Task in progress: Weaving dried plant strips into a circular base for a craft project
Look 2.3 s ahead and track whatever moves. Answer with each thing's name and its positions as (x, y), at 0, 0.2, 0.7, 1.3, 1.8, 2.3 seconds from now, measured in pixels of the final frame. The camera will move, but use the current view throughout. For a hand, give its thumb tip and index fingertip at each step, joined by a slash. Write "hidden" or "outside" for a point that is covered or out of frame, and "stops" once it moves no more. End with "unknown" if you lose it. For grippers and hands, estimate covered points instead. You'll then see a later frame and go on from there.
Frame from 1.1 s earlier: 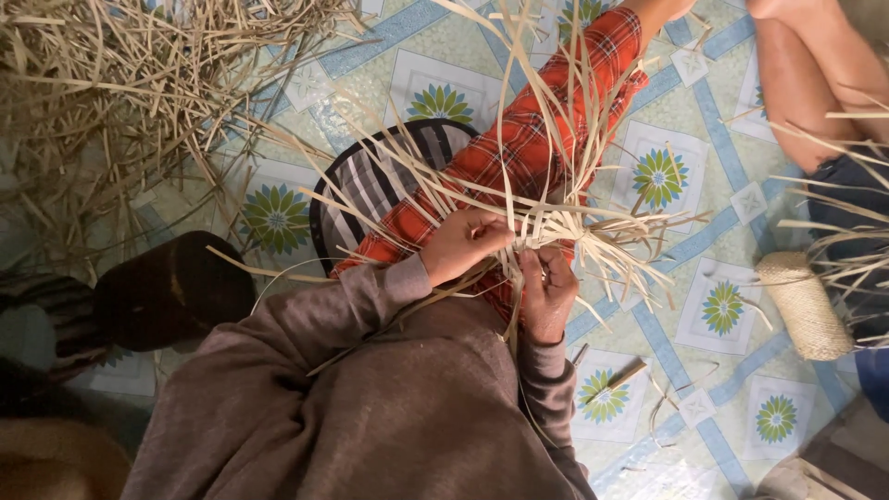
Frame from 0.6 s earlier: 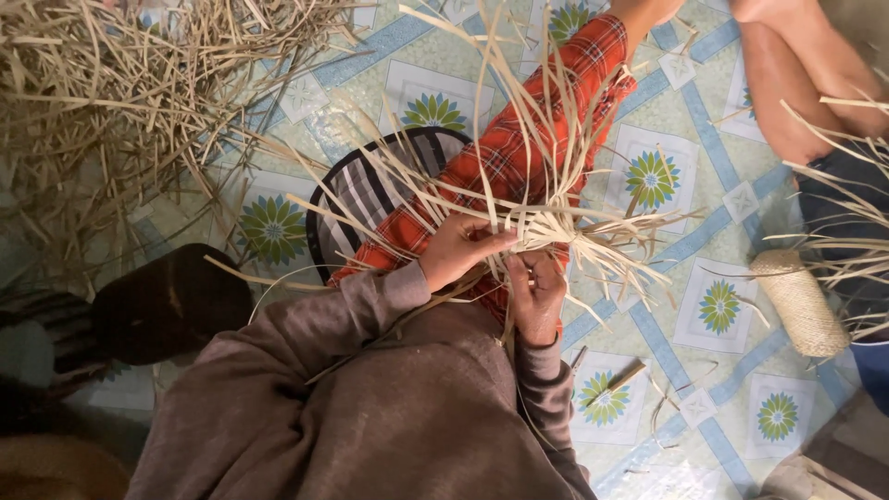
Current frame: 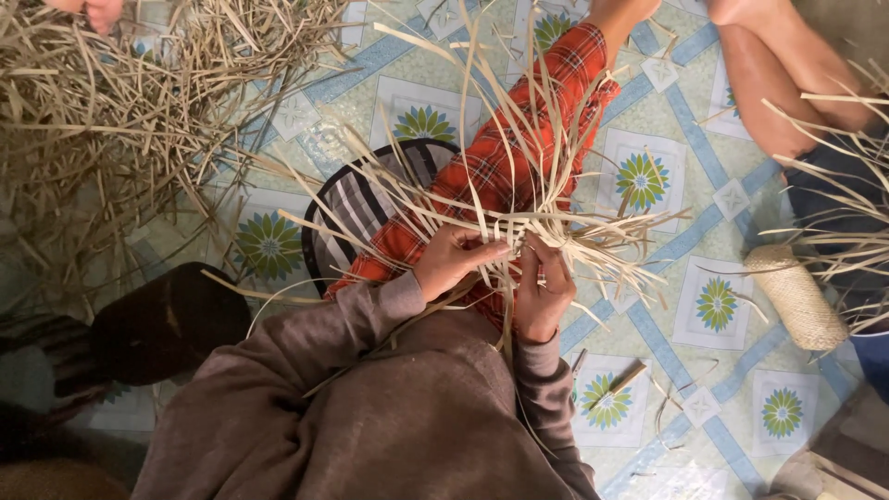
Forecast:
woven straw base with loose strips: (529, 229) (529, 229) (530, 229) (522, 235) (522, 217) (519, 209)
left hand: (502, 244)/(501, 248) (499, 244)/(500, 246) (503, 243)/(502, 247) (507, 243)/(492, 260) (493, 213)/(461, 239) (493, 214)/(457, 240)
right hand: (528, 247)/(528, 233) (529, 247)/(530, 232) (529, 245)/(531, 232) (481, 164)/(489, 180) (576, 186)/(575, 180) (518, 222)/(518, 209)

